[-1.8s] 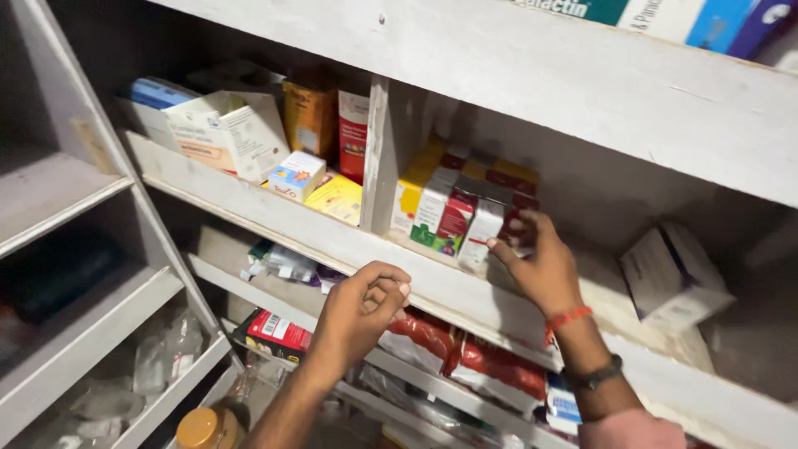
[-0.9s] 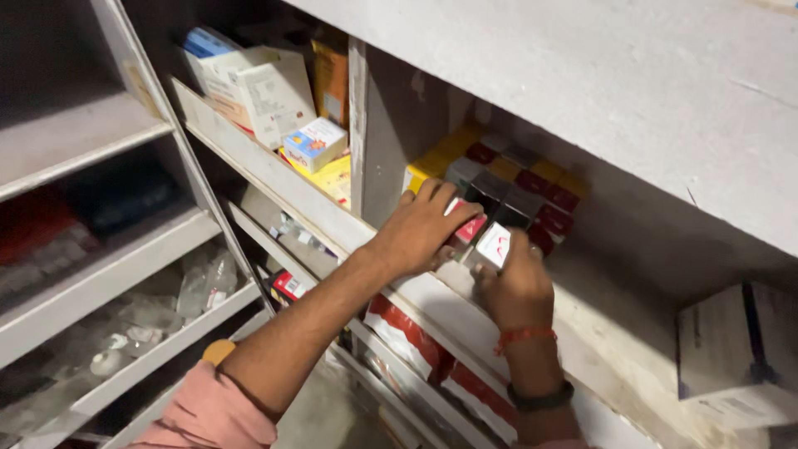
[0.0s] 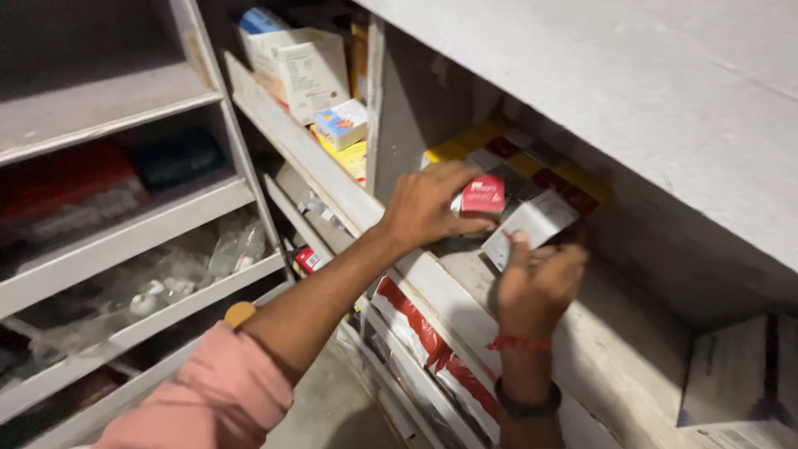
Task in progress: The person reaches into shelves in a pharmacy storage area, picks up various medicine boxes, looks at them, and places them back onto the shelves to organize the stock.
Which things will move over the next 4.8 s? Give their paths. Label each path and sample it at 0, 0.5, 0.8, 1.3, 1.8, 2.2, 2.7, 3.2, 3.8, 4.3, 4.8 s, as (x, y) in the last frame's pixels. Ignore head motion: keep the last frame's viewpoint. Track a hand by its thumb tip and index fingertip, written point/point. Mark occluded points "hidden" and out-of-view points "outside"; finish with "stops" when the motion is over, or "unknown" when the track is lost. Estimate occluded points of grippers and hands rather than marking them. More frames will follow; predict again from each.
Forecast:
white and green medicine box: (459, 203) (139, 384) outside hidden outside outside outside outside outside stops
red and green syrup box: (481, 200) (190, 317) outside outside outside outside outside outside outside outside outside
pale blue box with lung picture: (529, 229) (343, 319) outside outside outside outside outside outside outside outside outside
left hand: (486, 229)/(481, 173) (193, 319)/(176, 252) outside outside unknown
right hand: (519, 238)/(552, 241) (381, 292)/(352, 269) outside outside outside outside outside outside outside outside outside

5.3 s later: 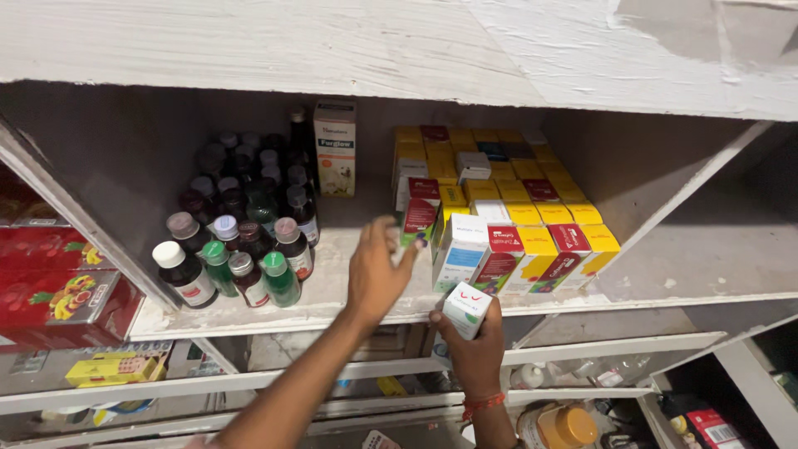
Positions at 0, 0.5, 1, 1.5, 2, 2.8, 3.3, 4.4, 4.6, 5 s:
pale blue box with lung picture: (461, 317) (429, 284) (424, 232) (432, 232) stops
left hand: (418, 250)/(394, 230) (427, 320)/(419, 258) (418, 258)/(404, 222) (404, 274)/(397, 247) (545, 423)/(551, 410) outside outside outside outside outside
right hand: (436, 314)/(461, 297) (462, 303)/(451, 261) (441, 288)/(434, 270) (440, 298)/(443, 279) outside outside outside outside unknown

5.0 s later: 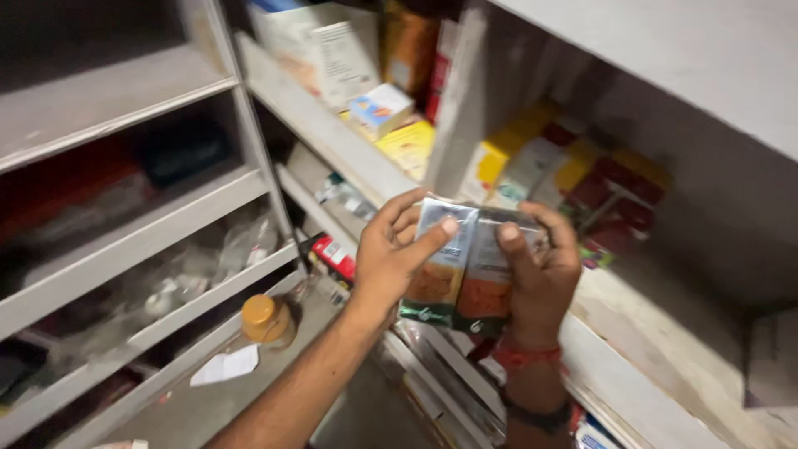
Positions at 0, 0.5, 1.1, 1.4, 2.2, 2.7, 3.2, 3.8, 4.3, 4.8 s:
silver and orange box: (438, 262) (91, 408) outside outside outside outside outside outside outside outside
silver and orange box: (494, 272) (196, 361) outside outside outside outside outside outside outside outside
left hand: (453, 236)/(436, 192) (79, 399)/(63, 334) outside outside outside outside outside outside outside outside
right hand: (510, 230)/(523, 212) (145, 323)/(157, 312) outside outside outside outside unknown

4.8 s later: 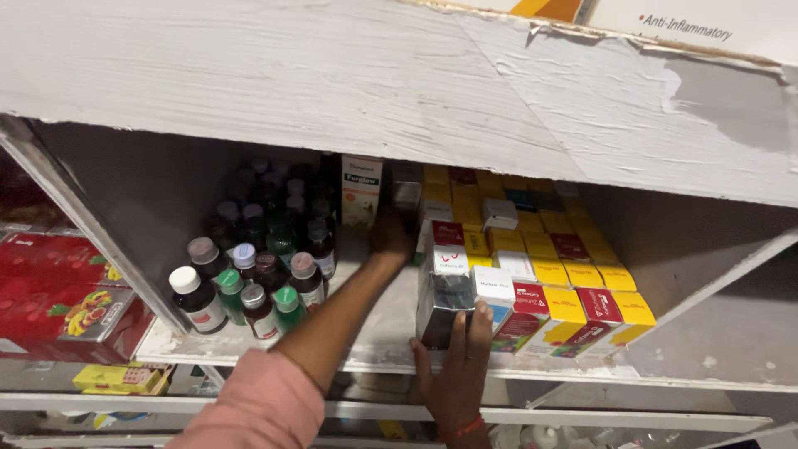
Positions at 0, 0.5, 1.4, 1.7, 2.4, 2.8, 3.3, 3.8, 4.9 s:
silver and orange box: (445, 308) (441, 303) (484, 322) stops
silver and orange box: (404, 197) (403, 189) hidden hidden hidden hidden hidden hidden (431, 178)
left hand: (418, 225)/(418, 224) (409, 224)/(404, 207) outside outside unknown
right hand: (416, 343)/(463, 313) (415, 339)/(464, 312) outside outside unknown

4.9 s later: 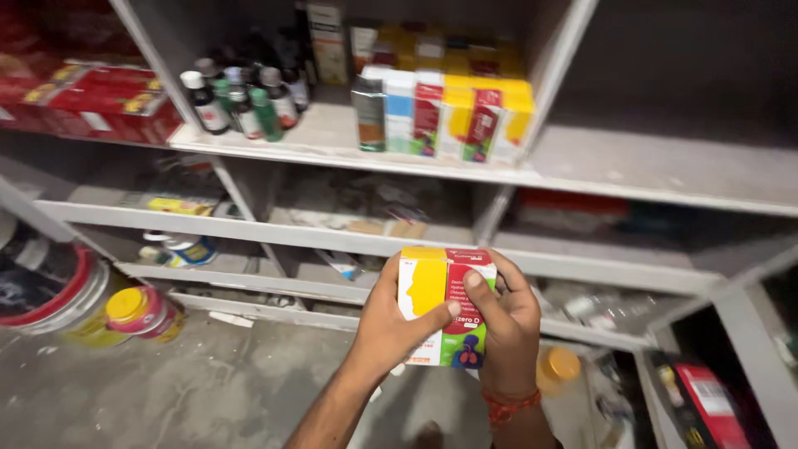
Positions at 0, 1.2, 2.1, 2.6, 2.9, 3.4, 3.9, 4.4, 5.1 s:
yellow and white medicine box: (423, 306) (359, 55) (364, 42) outside outside outside outside hidden hidden
red and green syrup box: (468, 308) (365, 126) (363, 123) (324, 69) (352, 48) (359, 34) stops
left hand: (453, 303)/(432, 256) (369, 68)/(353, 41) (365, 95)/(366, 84) (332, 112)/(333, 70) (352, 86)/(347, 68) (359, 94)/(357, 83) (348, 120)/(353, 118) (489, 219)/(492, 217) outside
right hand: (475, 275)/(476, 250) (356, 132)/(375, 110) (359, 141)/(384, 118) (335, 105)/(354, 84) (350, 114)/(356, 109) (361, 125)/(364, 122) (406, 145)/(410, 142) (544, 272)/(548, 267) outside

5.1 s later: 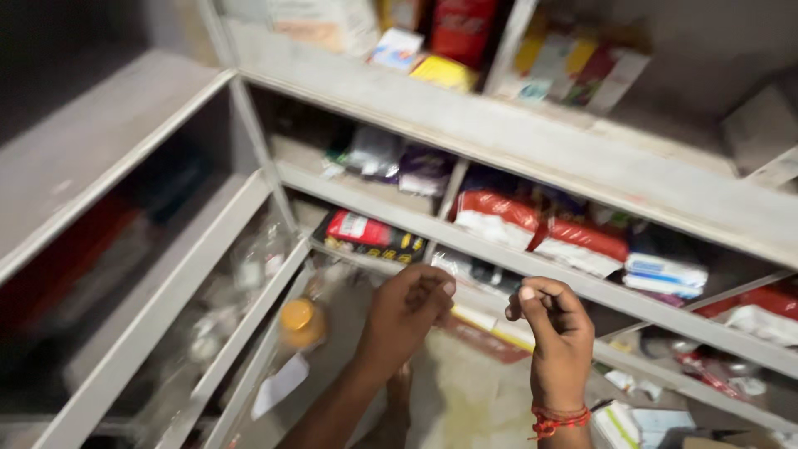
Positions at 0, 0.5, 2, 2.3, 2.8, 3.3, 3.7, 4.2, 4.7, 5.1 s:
yellow and white medicine box: (521, 65) (521, 65) (577, 145) (487, 296) outside hidden hidden hidden hidden hidden
pale blue box with lung picture: (541, 75) (541, 75) (549, 151) (461, 262) outside outside outside outside outside outside
left hand: (449, 289)/(450, 284) (603, 87)/(595, 83) (634, 93)/(559, 59) (531, 255)/(477, 239) outside unknown
right hand: (527, 292)/(523, 285) (676, 91)/(674, 87) (671, 57)/(647, 48) (541, 201)/(515, 182) outside unknown

